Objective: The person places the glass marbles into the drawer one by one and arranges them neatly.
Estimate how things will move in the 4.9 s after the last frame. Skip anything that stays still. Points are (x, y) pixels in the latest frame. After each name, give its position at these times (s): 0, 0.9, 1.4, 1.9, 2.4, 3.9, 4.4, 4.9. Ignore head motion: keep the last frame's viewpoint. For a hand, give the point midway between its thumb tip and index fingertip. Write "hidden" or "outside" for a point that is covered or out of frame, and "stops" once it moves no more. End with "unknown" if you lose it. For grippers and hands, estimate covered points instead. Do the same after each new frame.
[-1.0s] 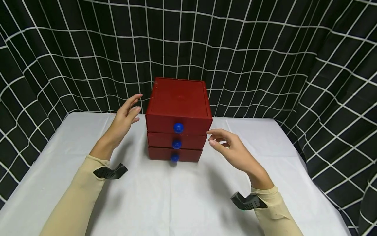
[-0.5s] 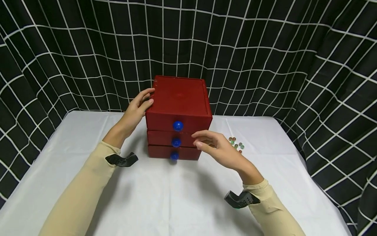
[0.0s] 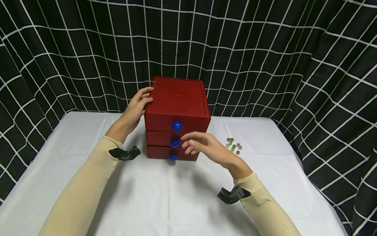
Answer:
red drawer with blue knob: (177, 125) (177, 125) (177, 125) (177, 125) (178, 125) (179, 126) (179, 131) (180, 137)
right hand: (193, 139) (187, 137) (186, 131) (182, 127) (184, 128) (188, 129) (187, 135) (187, 140)

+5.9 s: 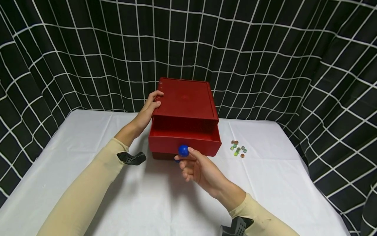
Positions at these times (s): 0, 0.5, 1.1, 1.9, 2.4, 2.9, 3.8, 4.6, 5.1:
red drawer with blue knob: (184, 147) (185, 152) (185, 159) stops
right hand: (191, 150) (191, 156) (190, 162) (189, 164) (192, 174) (210, 163) (257, 130) (259, 124) (260, 130)

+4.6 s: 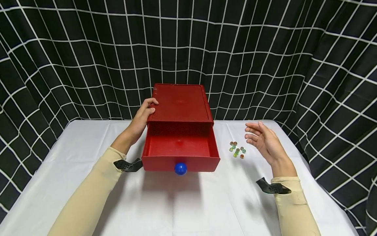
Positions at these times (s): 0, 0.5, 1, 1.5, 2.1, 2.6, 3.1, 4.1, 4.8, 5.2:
blue-green glass marble: (244, 151) (244, 151) (244, 151) (244, 151) (243, 151) (244, 152) (246, 148) (240, 134) (224, 134) (217, 139)
right hand: (255, 124) (257, 129) (252, 140) (249, 145) (247, 148) (247, 149) (250, 145) (243, 133) (231, 135) (225, 140)

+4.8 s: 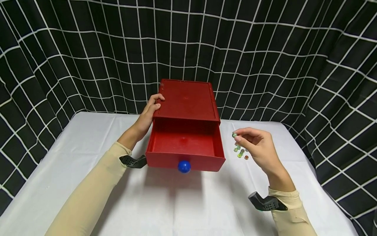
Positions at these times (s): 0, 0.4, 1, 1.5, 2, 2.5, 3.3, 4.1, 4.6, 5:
blue-green glass marble: (234, 135) (227, 141) (220, 146) (220, 147) hidden hidden hidden hidden hidden hidden
right hand: (238, 135) (232, 141) (226, 144) (226, 145) (226, 145) (228, 144) (248, 133) (250, 134) (252, 140) (253, 141)

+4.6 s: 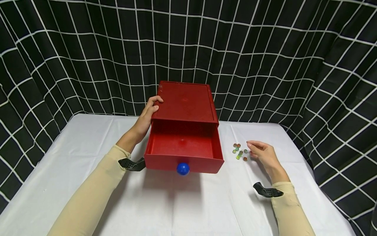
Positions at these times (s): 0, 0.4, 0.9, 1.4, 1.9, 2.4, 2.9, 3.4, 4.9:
gray-green glass marble: (246, 151) (246, 151) (246, 151) (246, 151) (246, 151) (246, 151) (249, 143) (247, 134) (223, 141)
right hand: (250, 141) (251, 143) (250, 145) (249, 146) (248, 147) (248, 147) (252, 139) (250, 132) (228, 141)

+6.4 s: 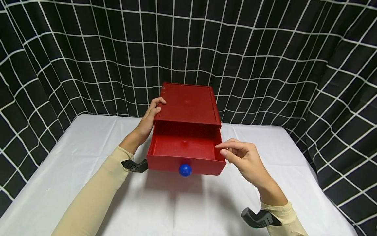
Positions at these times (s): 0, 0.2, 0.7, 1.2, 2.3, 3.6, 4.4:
right hand: (225, 147) (228, 145) (243, 136) (248, 134) (251, 150) (249, 156) (253, 151)

